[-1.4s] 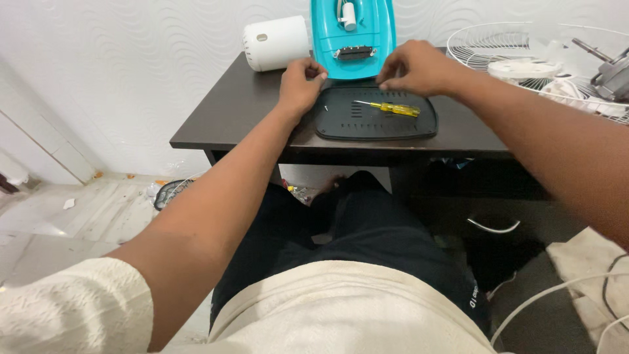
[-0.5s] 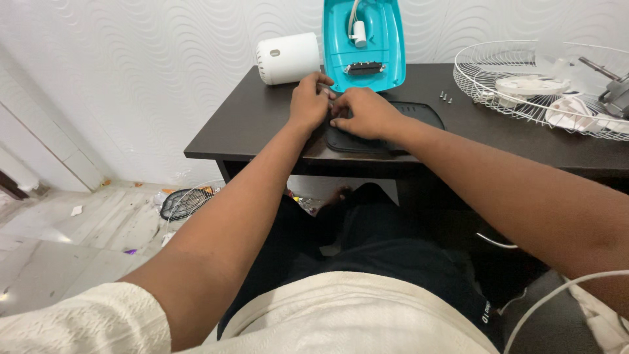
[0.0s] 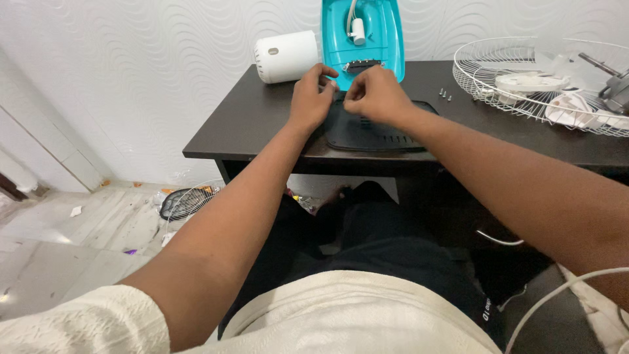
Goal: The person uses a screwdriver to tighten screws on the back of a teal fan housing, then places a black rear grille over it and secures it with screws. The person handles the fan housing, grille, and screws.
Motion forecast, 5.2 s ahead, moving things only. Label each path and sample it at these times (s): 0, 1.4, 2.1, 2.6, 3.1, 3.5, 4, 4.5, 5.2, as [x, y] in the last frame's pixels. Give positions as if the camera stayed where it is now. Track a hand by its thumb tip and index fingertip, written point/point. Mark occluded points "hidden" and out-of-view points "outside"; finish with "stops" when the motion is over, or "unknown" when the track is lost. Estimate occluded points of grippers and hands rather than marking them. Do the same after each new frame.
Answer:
teal fan housing: [363, 43] [363, 43] [357, 56] [360, 52] [341, 86] [320, 65] [322, 72] [318, 73] [409, 97]
black vented cover plate: [379, 130] [379, 130] [379, 130] [377, 145] [391, 51] [372, 51] [374, 58] [367, 54] [360, 55]
yellow screwdriver: [397, 118] [397, 118] [382, 117] [394, 155] [472, 30] [432, 42] [430, 51] [442, 61] [435, 67]
left hand: [333, 83]/[334, 75] [332, 85]/[331, 78] [325, 79]/[315, 71] [325, 88]/[318, 73] [318, 92]/[317, 79] [322, 97]/[318, 66] [352, 92]/[326, 69] [342, 78]/[330, 72] [341, 71]/[325, 71]
right hand: [349, 107]/[352, 103] [447, 87]/[439, 79] [383, 122]/[389, 117] [386, 186]/[387, 152] [436, 39]/[443, 48] [418, 33]/[408, 58] [421, 49]/[421, 61] [409, 67]/[420, 49] [409, 74]/[419, 47]

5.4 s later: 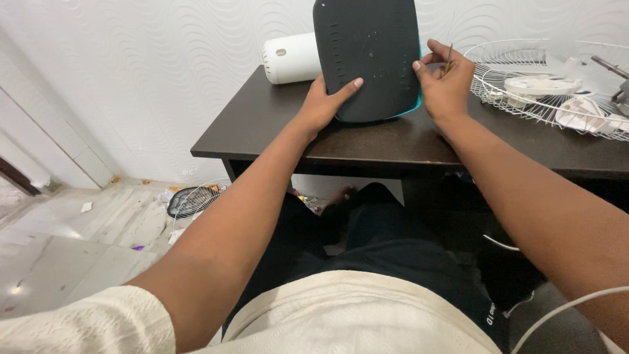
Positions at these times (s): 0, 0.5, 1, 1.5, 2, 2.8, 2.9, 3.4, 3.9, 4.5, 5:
teal fan housing: [419, 98] [333, 98] [333, 98] [333, 98] [333, 98] [329, 65] [331, 63] [336, 56] [343, 58] [330, 59] [332, 60]
black vented cover plate: [368, 56] [385, 55] [408, 18] [370, 44] [378, 49] [377, 51] [380, 49] [385, 47] [388, 44] [375, 48] [379, 51]
yellow screwdriver: [448, 63] [450, 78] [433, 87] [466, 49] [449, 86] [445, 89] [447, 88] [445, 106] stops
left hand: [359, 81]/[346, 75] [349, 67]/[321, 60] [378, 29]/[363, 9] outside/[315, 3] [335, 69]/[324, 64] [339, 78]/[323, 44] [348, 75]/[325, 38] [344, 66]/[324, 41] [337, 61]/[348, 67] [351, 83]/[343, 69] [343, 67]/[337, 63]
right hand: [415, 66]/[427, 44] [430, 47]/[428, 54] [433, 33]/[435, 46] [430, 42]/[430, 41] [421, 70]/[421, 72] [421, 86]/[426, 60] [422, 87]/[427, 68] [427, 82]/[430, 76] [433, 77]/[434, 73] [426, 79]/[427, 67] [430, 78]/[425, 74]

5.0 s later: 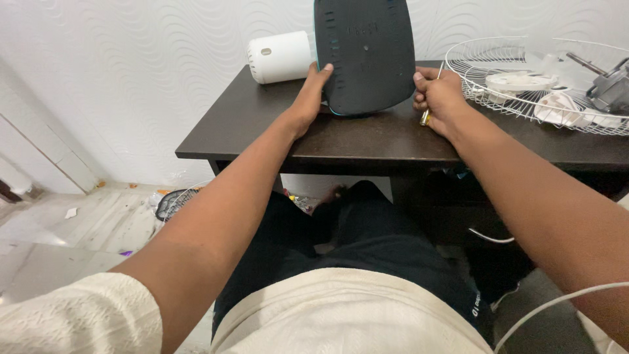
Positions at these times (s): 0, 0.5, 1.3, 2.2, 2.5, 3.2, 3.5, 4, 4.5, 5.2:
teal fan housing: [316, 54] [310, 27] hidden hidden hidden hidden hidden hidden hidden hidden
black vented cover plate: [366, 48] [365, 51] [356, 56] [357, 61] [366, 56] [357, 50] [357, 50] [360, 54] stops
yellow screwdriver: [431, 98] [428, 100] [422, 88] [421, 42] [429, 42] [421, 108] [421, 109] [430, 117] [461, 68] [437, 80]
left hand: [330, 65]/[325, 60] [324, 28]/[308, 17] [327, 9]/[318, 6] [328, 15]/outside [344, 87]/[335, 63] [332, 82]/[330, 76] [322, 74]/[330, 80] stops
right hand: [416, 75]/[411, 71] [419, 76]/[414, 62] [395, 79]/[396, 66] [395, 9]/[396, 24] [408, 7]/[404, 28] [389, 85]/[392, 95] [395, 78]/[393, 94] [441, 58]/[415, 72] [454, 90]/[455, 76] [446, 100]/[445, 92]

